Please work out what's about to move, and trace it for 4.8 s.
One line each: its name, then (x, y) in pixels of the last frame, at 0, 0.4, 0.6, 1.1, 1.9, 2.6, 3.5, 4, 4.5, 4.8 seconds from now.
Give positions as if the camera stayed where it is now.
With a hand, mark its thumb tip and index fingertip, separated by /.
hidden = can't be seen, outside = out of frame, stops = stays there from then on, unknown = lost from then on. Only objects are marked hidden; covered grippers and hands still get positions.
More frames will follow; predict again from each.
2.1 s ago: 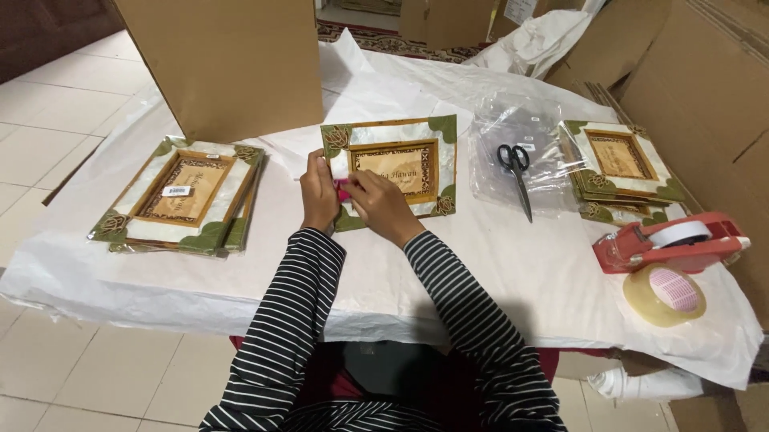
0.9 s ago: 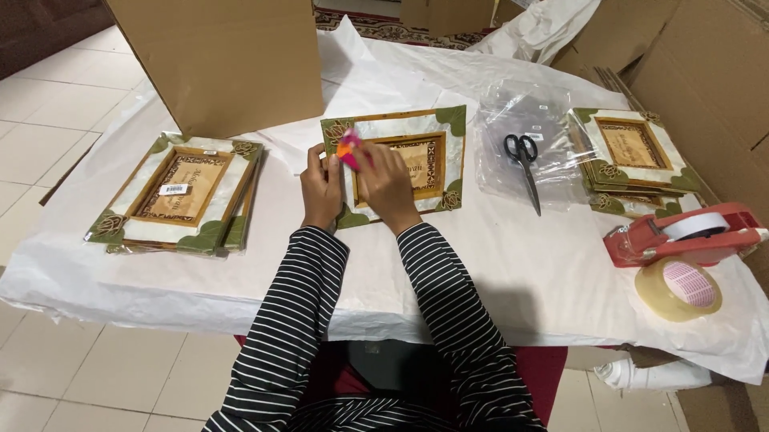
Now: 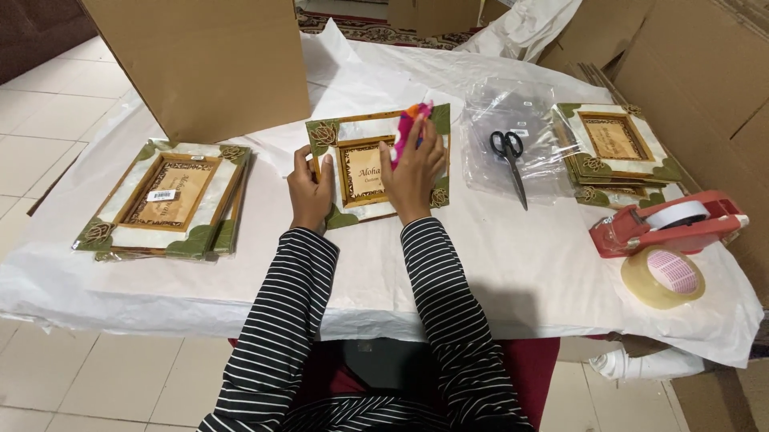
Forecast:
pink and orange cloth: (410, 126) (378, 128) (341, 139) (382, 124) (347, 138) (408, 122) (406, 125) (426, 126) (449, 133) (447, 137)
right hand: (383, 144)/(419, 115) (354, 159)/(380, 119) (331, 170)/(341, 132) (380, 145)/(384, 120) (359, 153)/(347, 137) (413, 142)/(406, 118) (411, 140)/(403, 124) (431, 140)/(423, 132) (451, 146)/(447, 143) (448, 152)/(447, 147)

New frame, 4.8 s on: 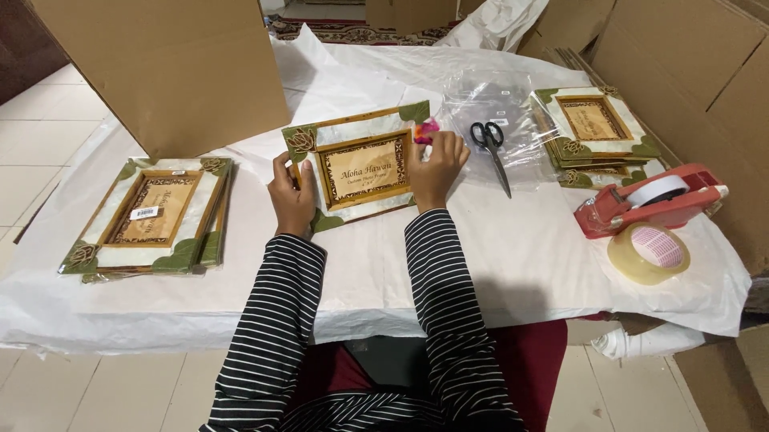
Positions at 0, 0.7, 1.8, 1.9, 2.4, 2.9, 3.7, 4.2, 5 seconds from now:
pink and orange cloth: (424, 132) (429, 147) (439, 159) (433, 159) (353, 208) (367, 209) (310, 192) (307, 188) (330, 132)
left hand: (307, 160)/(299, 152) (307, 161)/(298, 152) (305, 160)/(298, 152) (305, 161)/(297, 151) (302, 161)/(298, 152) (295, 162)/(295, 153) (283, 178)/(297, 155) (293, 180)/(299, 155) (311, 160)/(297, 151)
right hand: (427, 146)/(424, 141) (429, 155)/(429, 152) (434, 169)/(437, 165) (423, 169)/(426, 165) (359, 215)/(353, 212) (373, 209)/(368, 207) (314, 196)/(313, 193) (316, 193)/(310, 190) (309, 167)/(313, 126)

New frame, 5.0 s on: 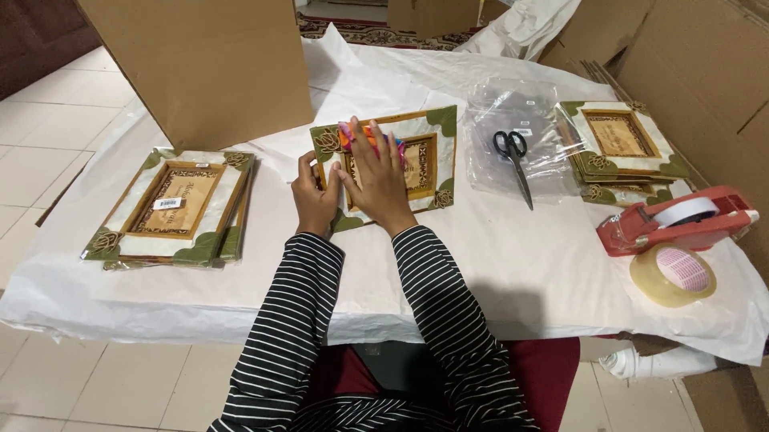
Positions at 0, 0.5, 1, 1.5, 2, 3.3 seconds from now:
pink and orange cloth: (359, 136) (427, 117) (376, 136) (420, 122) (400, 130) (443, 150)
right hand: (335, 169)/(343, 128) (397, 140)/(428, 110) (355, 164)/(365, 126) (395, 145)/(418, 112) (402, 146)/(396, 124) (446, 160)/(441, 154)

